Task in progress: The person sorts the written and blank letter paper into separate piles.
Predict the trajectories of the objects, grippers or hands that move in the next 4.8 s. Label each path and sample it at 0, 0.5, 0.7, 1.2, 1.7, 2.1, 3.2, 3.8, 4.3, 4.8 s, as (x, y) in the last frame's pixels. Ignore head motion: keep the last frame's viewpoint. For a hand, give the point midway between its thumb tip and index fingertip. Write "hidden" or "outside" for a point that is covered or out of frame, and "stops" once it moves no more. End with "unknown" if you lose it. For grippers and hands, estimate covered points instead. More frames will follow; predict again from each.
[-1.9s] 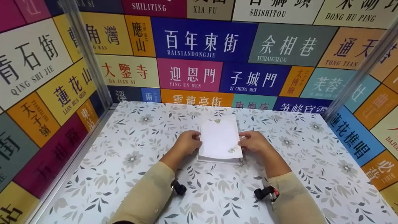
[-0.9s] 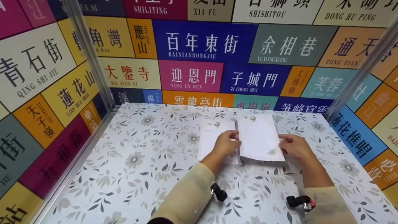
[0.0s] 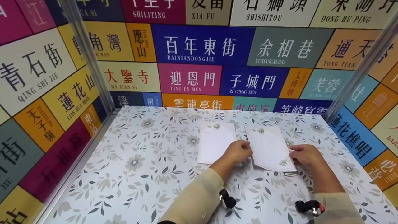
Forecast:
left hand: (254, 145) (253, 145) (251, 141) (228, 131) (212, 127) (203, 127) (211, 148) (212, 147) (211, 145) (212, 143)
right hand: (293, 148) (294, 147) (289, 139) (264, 132) (246, 129) (239, 131) (235, 150) (235, 149) (235, 149) (237, 144)

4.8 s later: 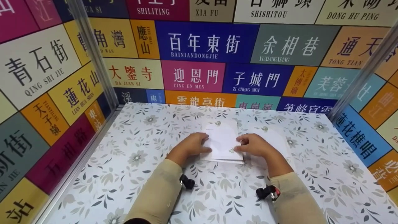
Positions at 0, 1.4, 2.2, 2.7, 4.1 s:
written floral letter paper: (222, 139) (216, 132) (185, 131) (171, 133) (169, 139)
left hand: (214, 140) (201, 128) (170, 127) (155, 130) (162, 126)
right hand: (239, 142) (239, 135) (207, 133) (193, 135) (200, 134)

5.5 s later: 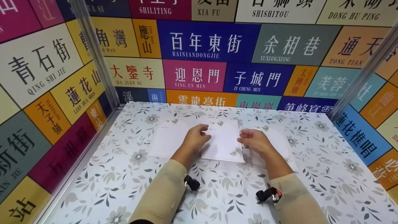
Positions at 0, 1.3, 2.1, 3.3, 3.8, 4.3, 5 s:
written floral letter paper: (223, 141) (223, 141) (224, 140) (223, 139) (223, 140) (222, 137) (206, 131)
left hand: (214, 129) (220, 146) (219, 145) (210, 133) (209, 134) (208, 131) (191, 128)
right hand: (242, 133) (237, 147) (238, 147) (245, 139) (245, 140) (245, 136) (228, 131)

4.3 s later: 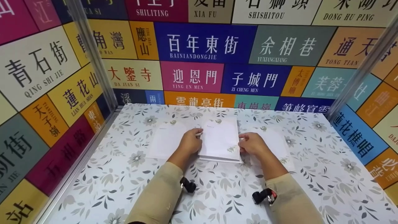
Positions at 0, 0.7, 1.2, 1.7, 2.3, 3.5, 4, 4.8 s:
written floral letter paper: (220, 138) (203, 132) (180, 134) (170, 136) (170, 139) stops
left hand: (206, 132) (189, 129) (165, 131) (155, 133) (156, 134) (201, 127) (209, 129) (215, 145)
right hand: (243, 137) (226, 132) (202, 133) (192, 136) (192, 137) (233, 129) (240, 131) (235, 148)

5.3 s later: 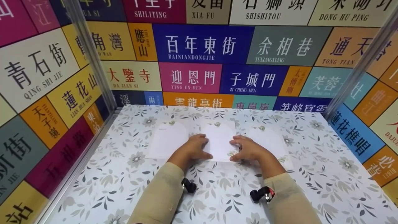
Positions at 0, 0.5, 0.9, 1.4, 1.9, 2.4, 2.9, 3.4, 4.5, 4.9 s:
blank floral letter paper: (219, 141) (219, 141) (219, 140) (219, 140) (219, 139) (219, 139) (219, 140) (226, 137) (266, 140) (268, 144)
left hand: (214, 145) (214, 144) (214, 143) (214, 143) (213, 140) (205, 135) (205, 134) (212, 131) (251, 141) (254, 142)
right hand: (234, 147) (234, 146) (234, 145) (235, 143) (236, 139) (242, 137) (241, 137) (249, 134) (288, 139) (292, 142)

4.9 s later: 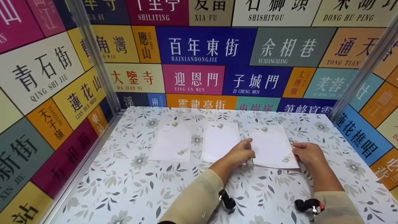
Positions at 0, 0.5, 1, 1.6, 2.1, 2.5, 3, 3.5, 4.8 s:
left hand: (258, 144) (257, 143) (257, 143) (243, 136) (221, 130) (217, 127) (219, 140) (218, 150) (219, 147)
right hand: (296, 144) (299, 143) (298, 141) (270, 132) (250, 131) (244, 132) (240, 145) (239, 151) (239, 148)

